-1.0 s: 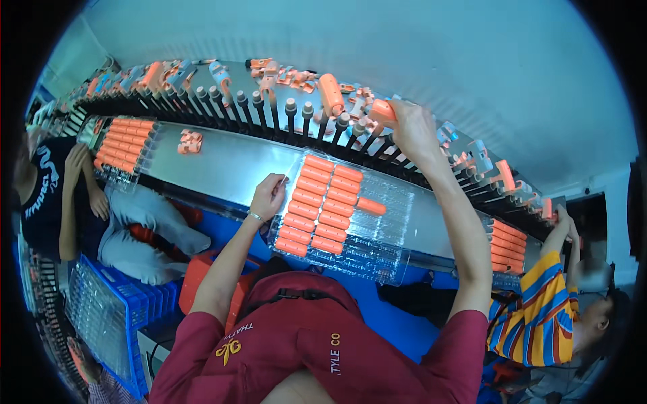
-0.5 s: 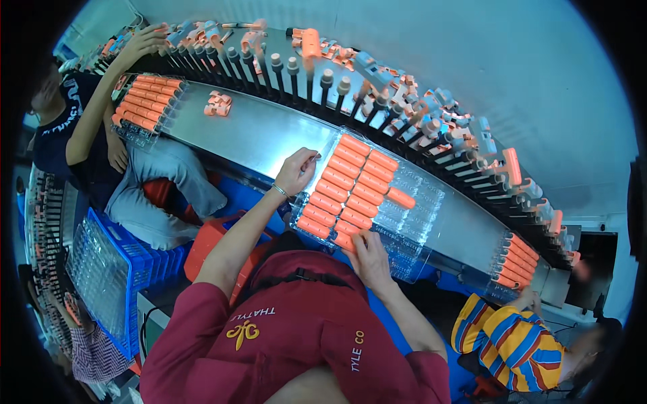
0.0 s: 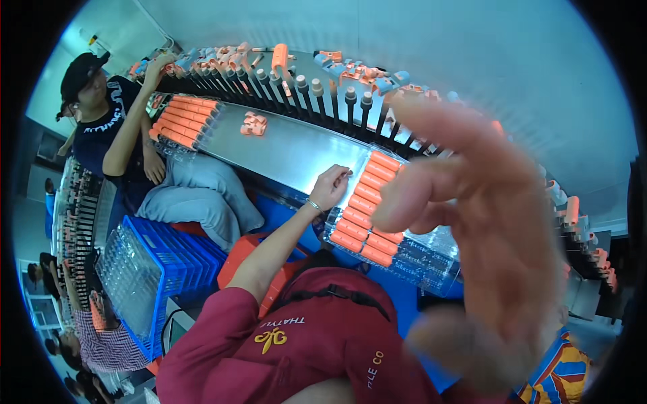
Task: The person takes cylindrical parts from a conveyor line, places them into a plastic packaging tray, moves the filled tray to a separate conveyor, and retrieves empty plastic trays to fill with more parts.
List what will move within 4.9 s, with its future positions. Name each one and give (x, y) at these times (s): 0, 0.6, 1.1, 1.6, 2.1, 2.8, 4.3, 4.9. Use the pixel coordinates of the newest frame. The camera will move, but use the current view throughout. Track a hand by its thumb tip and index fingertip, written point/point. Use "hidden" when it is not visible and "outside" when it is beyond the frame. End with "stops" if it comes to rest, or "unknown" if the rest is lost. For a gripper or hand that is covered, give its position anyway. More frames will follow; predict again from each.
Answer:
orange cylindrical part: hidden hidden hidden (571, 241) (553, 223) (461, 237) stops
orange cylindrical part: hidden hidden hidden hidden hidden (583, 260) (539, 201) (467, 225)
left hand: (340, 179)/(343, 175) (341, 191)/(345, 182) (347, 202)/(351, 197) (363, 210)/(366, 206) (370, 213)/(373, 209) (368, 214)/(371, 210) (376, 217)/(379, 212) (376, 214)/(378, 210)
right hand: (365, 290)/(366, 161) (109, 391)/(83, 314) (467, 268)/(466, 254) (573, 257)/(574, 254) (547, 231)/(555, 221) (480, 246)/(481, 235) (535, 210)/(541, 206) (467, 236)/(471, 223)

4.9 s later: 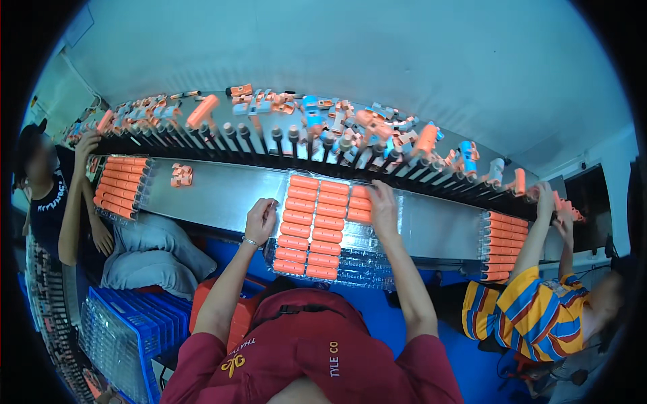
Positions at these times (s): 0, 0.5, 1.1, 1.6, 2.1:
orange cylindrical part: (520, 182) (520, 182) (445, 148) (356, 231) (358, 230)
right hand: (371, 203)/(370, 189) (506, 182)/(509, 180) (458, 157)/(452, 140) (361, 238)/(361, 224) (489, 188)/(496, 180)

